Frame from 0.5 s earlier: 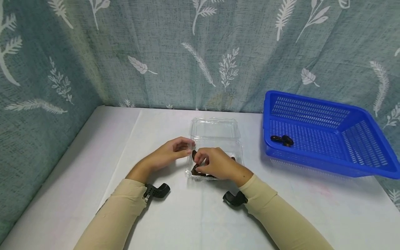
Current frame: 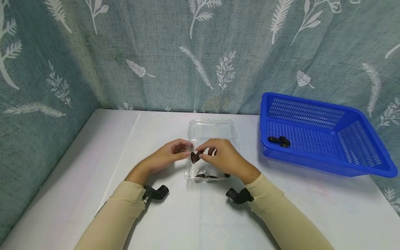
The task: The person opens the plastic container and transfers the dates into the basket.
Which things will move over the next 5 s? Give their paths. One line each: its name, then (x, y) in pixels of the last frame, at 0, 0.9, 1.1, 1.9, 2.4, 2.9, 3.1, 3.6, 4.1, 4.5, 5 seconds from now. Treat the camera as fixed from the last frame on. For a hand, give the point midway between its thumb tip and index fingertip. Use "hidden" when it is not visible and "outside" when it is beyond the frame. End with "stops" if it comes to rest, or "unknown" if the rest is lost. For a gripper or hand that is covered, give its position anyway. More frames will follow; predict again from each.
dark brown date: (196, 158) (281, 127) (286, 128) (288, 136) stops
right hand: (193, 153) (277, 127) (282, 129) (286, 137) (287, 130) (248, 130) (228, 141) (199, 153) (189, 157) stops

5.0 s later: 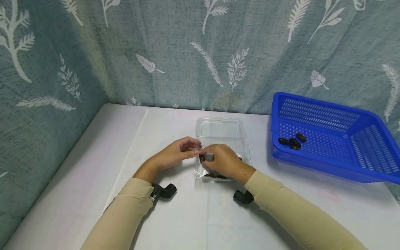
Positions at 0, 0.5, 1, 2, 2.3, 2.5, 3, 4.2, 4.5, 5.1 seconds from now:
dark brown date: (202, 158) (203, 155) (213, 149) (312, 133) (320, 135) (319, 139) (305, 148) stops
right hand: (196, 158) (199, 155) (209, 148) (298, 129) (304, 131) (303, 135) (302, 136) (205, 158) (203, 168) (203, 175)

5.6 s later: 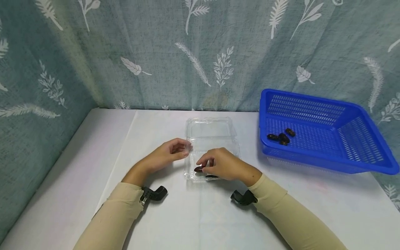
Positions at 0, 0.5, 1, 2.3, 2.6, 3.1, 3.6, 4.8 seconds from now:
dark brown date: (199, 169) (206, 148) (230, 123) (275, 132) (274, 134) hidden hidden hidden
right hand: (195, 168) (203, 147) (228, 124) (271, 130) (271, 131) (264, 122) (223, 149) (206, 175)

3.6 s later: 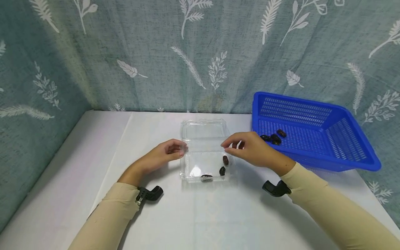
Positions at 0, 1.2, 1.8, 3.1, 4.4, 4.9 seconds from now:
dark brown date: (207, 177) (206, 176) (205, 175) (204, 170) (278, 126) (287, 137)
right hand: (218, 149) (201, 175) (201, 173) (202, 171) (273, 129) (282, 138)

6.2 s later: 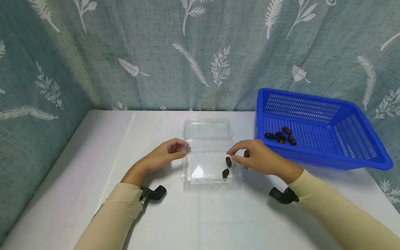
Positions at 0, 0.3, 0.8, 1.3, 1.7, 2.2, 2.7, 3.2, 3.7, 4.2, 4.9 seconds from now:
dark brown date: (229, 161) (229, 161) (229, 161) (229, 163) (229, 162) (228, 162) (237, 143) (273, 119) (277, 127) (275, 130) (272, 130)
right hand: (225, 156) (221, 155) (222, 158) (221, 160) (221, 160) (221, 161) (231, 144) (268, 120) (271, 126) (270, 129) (267, 122)

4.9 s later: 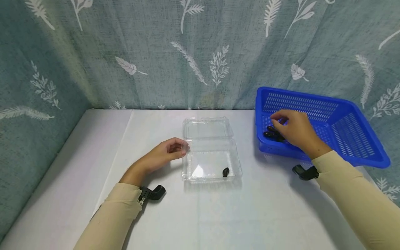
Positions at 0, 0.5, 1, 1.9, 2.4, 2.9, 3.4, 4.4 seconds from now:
dark brown date: (226, 172) (226, 172) (226, 172) (224, 173) (222, 168) (233, 155) (262, 126) (284, 128)
right hand: (265, 121) (236, 149) (221, 163) (220, 172) (219, 168) (229, 155) (259, 128) (280, 129)

